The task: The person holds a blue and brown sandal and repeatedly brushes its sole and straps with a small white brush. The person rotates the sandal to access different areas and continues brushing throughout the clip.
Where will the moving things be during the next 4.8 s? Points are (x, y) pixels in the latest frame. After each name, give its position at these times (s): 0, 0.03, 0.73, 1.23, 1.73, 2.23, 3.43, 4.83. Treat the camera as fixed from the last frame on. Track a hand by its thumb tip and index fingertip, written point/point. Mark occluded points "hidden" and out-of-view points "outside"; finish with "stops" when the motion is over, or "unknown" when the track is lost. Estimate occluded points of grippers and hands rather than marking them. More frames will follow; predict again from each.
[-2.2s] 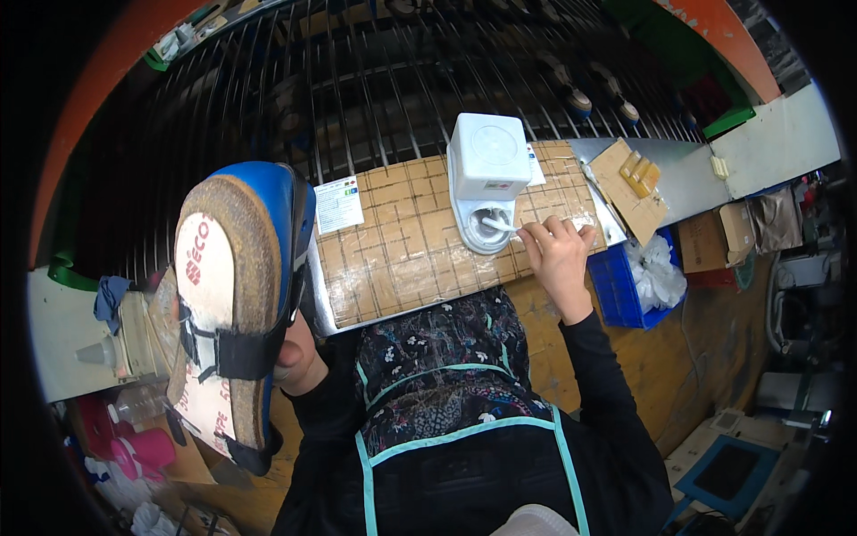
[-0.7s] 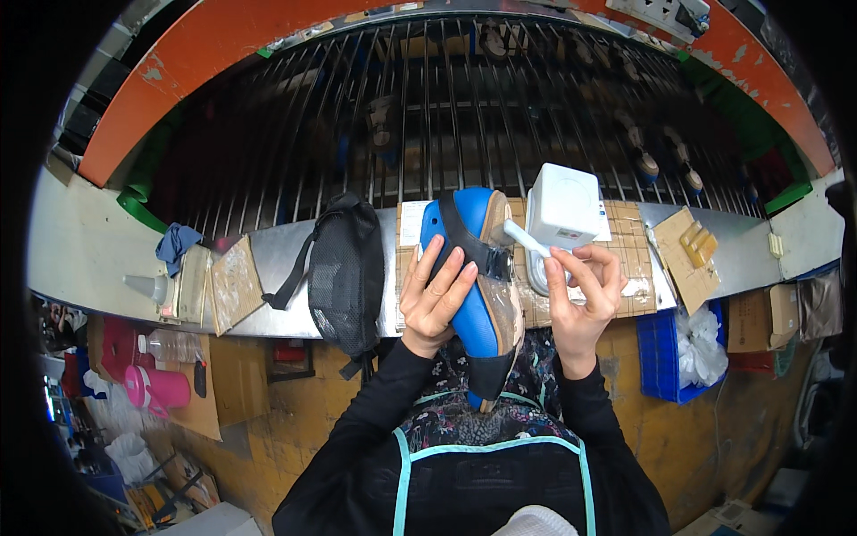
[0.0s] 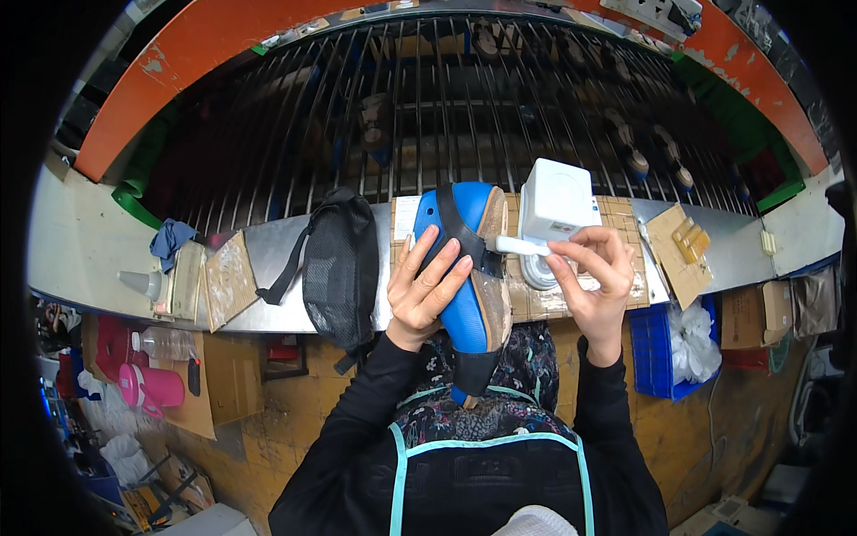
blue and brown sandal with black straps: (471, 288) (472, 289) (475, 286) (471, 287) (470, 294) (473, 291) (458, 281) (443, 238)
small white brush: (528, 247) (529, 245) (535, 244) (524, 260) (526, 274) (528, 268) (512, 276) (520, 228)
left hand: (465, 276)/(471, 257) (465, 277)/(472, 258) (469, 275)/(478, 256) (464, 271)/(472, 248) (466, 270)/(475, 251) (468, 272)/(476, 252) (451, 254)/(454, 232) (452, 221)/(408, 194)
right hand: (547, 262)/(553, 246) (548, 261)/(555, 244) (551, 261)/(559, 241) (551, 264)/(558, 246) (552, 283)/(554, 264) (553, 284)/(558, 267) (538, 281)/(540, 262) (539, 249)/(543, 236)

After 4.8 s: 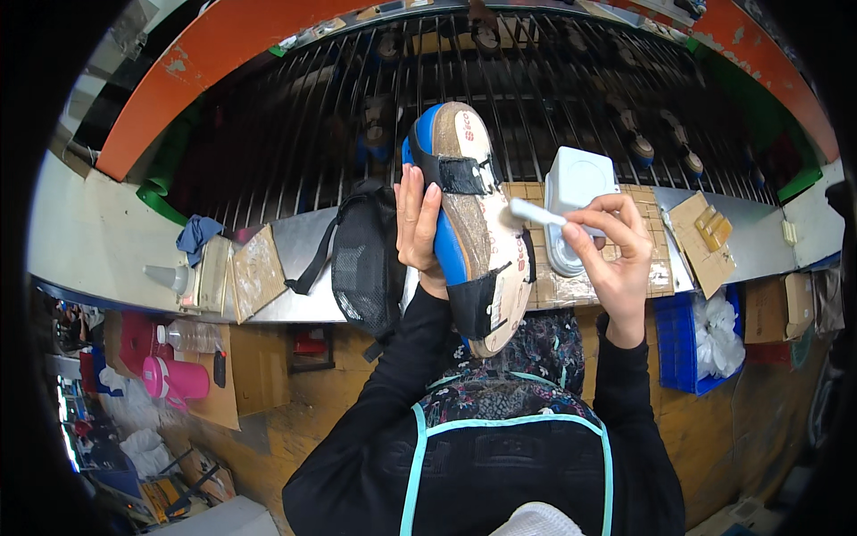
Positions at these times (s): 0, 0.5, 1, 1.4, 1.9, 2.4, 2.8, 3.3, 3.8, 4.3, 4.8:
blue and brown sandal with black straps: (469, 228) (462, 228) (464, 223) (468, 222) (473, 223) (471, 217) (477, 211) (470, 215) (478, 212) (496, 213) (513, 223)
small white brush: (544, 217) (532, 261) (533, 247) (535, 236) (532, 256) (537, 259) (545, 273) (539, 260) (539, 258) (541, 221) (542, 211)
left hand: (477, 212)/(434, 185) (460, 210)/(445, 196) (456, 204)/(449, 187) (461, 201)/(443, 174) (467, 206)/(451, 178) (463, 198)/(452, 167) (467, 194)/(454, 156) (456, 200)/(444, 160) (467, 202)/(452, 161) (490, 218)/(481, 177) (512, 284)/(507, 237)
right hand: (563, 237)/(566, 224) (548, 271)/(551, 256) (549, 258)/(553, 242) (549, 258)/(549, 245) (545, 268)/(549, 256) (549, 268)/(551, 253) (555, 279)/(557, 264) (550, 272)/(554, 257) (545, 265)/(547, 249) (550, 229)/(551, 210) (552, 220)/(552, 201)

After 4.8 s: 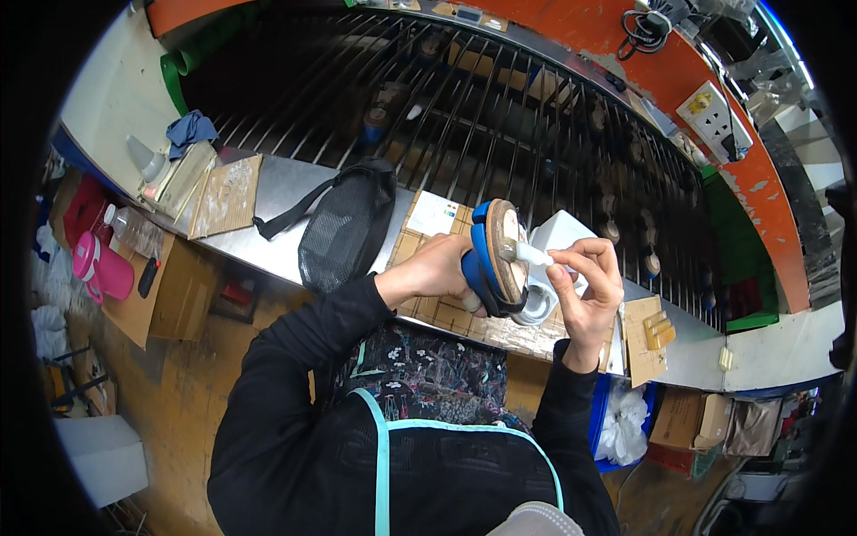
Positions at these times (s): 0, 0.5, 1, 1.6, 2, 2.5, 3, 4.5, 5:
blue and brown sandal with black straps: (495, 257) (489, 288) (483, 311) (422, 266) (416, 265) (478, 284) (473, 285) (475, 282) (457, 282)
small white brush: (538, 257) (527, 274) (526, 270) (552, 321) (546, 318) (523, 292) (511, 264) (519, 276) (491, 298)
left hand: (473, 310)/(484, 268) (465, 353)/(488, 321) (453, 366)/(491, 344) (363, 216)/(449, 220) (370, 211)/(452, 250) (463, 249)/(486, 261) (472, 280)/(474, 272) (478, 254)/(485, 267) (445, 237)/(474, 253)
right hand: (543, 268)/(551, 252) (530, 281)/(535, 268) (533, 267)/(537, 253) (558, 330)/(563, 330) (555, 325)/(558, 326) (532, 305)/(541, 295) (521, 283)/(530, 271) (535, 289)/(544, 273) (501, 308)/(505, 298)

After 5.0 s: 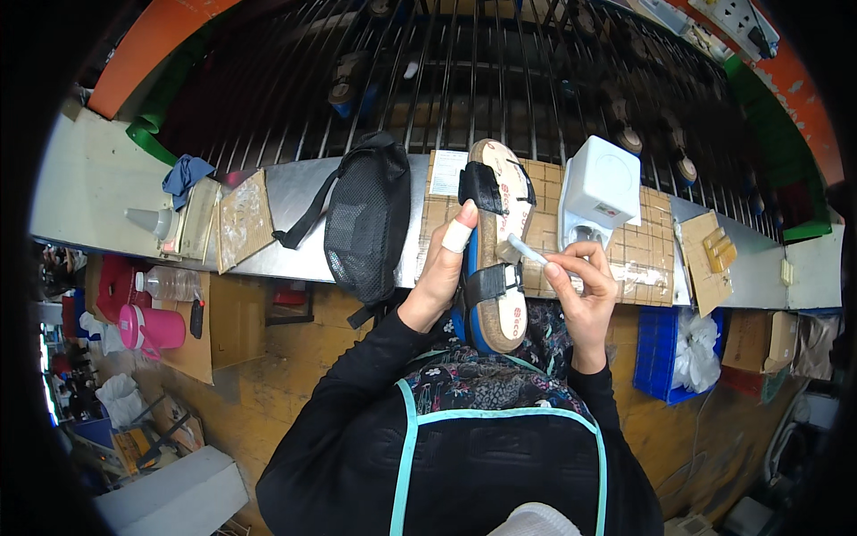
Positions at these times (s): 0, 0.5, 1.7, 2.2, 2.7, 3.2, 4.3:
blue and brown sandal with black straps: (493, 245) (491, 246) (487, 214) (475, 220) (472, 215) (473, 214) (485, 302)
small white brush: (533, 255) (529, 226) (528, 268) (532, 279) (525, 267) (522, 267) (494, 293)
left hand: (466, 201)/(505, 208) (470, 213)/(496, 223) (467, 173)/(490, 183) (453, 170)/(479, 185) (456, 172)/(469, 182) (457, 164)/(478, 175) (481, 264)/(523, 296)
right hand: (547, 264)/(549, 251) (544, 247)/(554, 232) (553, 277)/(555, 258) (546, 284)/(548, 270) (543, 284)/(549, 267) (537, 278)/(542, 260) (511, 286)/(504, 267)

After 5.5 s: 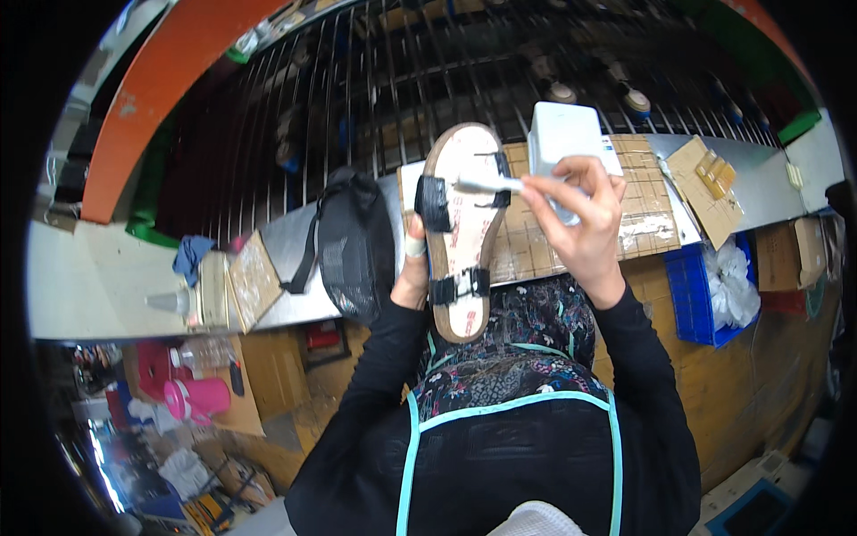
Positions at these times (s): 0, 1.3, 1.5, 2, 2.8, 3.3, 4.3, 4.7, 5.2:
blue and brown sandal with black straps: (462, 230) (401, 106) stops
small white brush: (501, 184) (611, 93) (585, 76) (560, 75) (622, 211) (589, 216) (586, 223) (542, 230) (519, 187)
blue and brown sandal with black straps: (554, 83) (554, 83) (554, 83) (524, 70) (512, 240) (346, 312) (463, 265) (465, 249) (449, 264)
left hand: (407, 215)/(461, 192) (440, 143)/(445, 147) (462, 134)/(469, 127) (469, 126)/(482, 117) (514, 270)/(548, 231) (331, 366)/(323, 253) (456, 231)/(415, 203) (479, 219)/(455, 206) (477, 243)/(460, 235)
right hand: (527, 203)/(531, 186) (619, 106)/(614, 121) (577, 81)/(583, 86) (546, 104)/(562, 83) (586, 267)/(607, 242) (604, 227)/(608, 223) (597, 225)/(597, 226) (558, 244)/(562, 222) (539, 208)/(545, 188)

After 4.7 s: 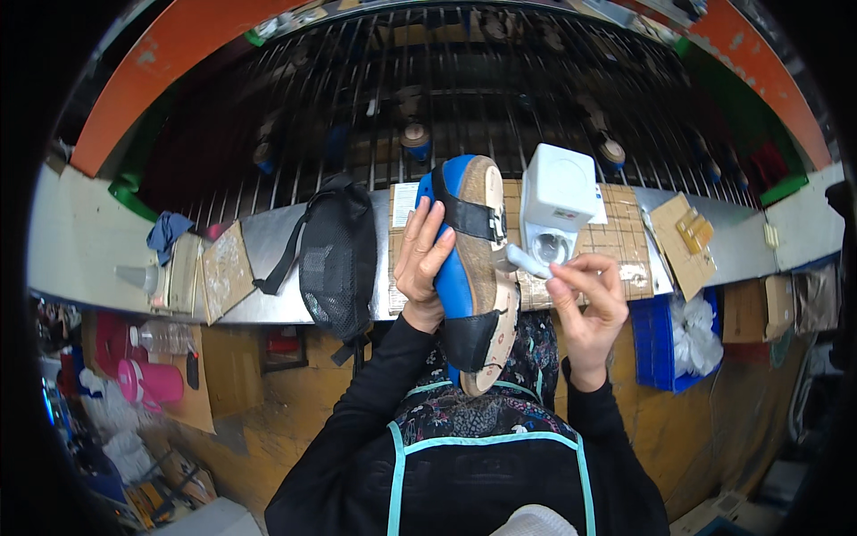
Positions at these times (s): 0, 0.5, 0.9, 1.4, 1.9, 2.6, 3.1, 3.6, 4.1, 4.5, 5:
small white brush: (534, 267) (517, 222) (518, 228) (523, 233) (526, 241) (529, 239) (512, 286) (499, 257) (498, 236) (499, 241) (502, 266)
blue and brown sandal with black straps: (471, 275) (457, 286) (459, 289) (461, 287) (463, 290) (462, 282) (427, 263) (435, 258) (446, 254) (448, 257) (442, 252)
left hand: (473, 248)/(454, 232) (467, 270)/(456, 261) (461, 269)/(458, 264) (465, 268)/(463, 259) (475, 268)/(469, 253) (474, 262)/(463, 244) (441, 234)/(416, 229) (444, 243)/(438, 235) (449, 240)/(450, 234) (450, 238)/(448, 231) (441, 227)/(433, 217)
right hand: (547, 281)/(555, 261) (533, 245)/(542, 227) (540, 248)/(548, 229) (547, 251)/(554, 233) (552, 256)/(557, 238) (545, 261)/(551, 240) (522, 293)/(522, 280) (517, 276)/(520, 260) (521, 260)/(529, 242) (525, 258)/(529, 239) (521, 275)/(522, 262)

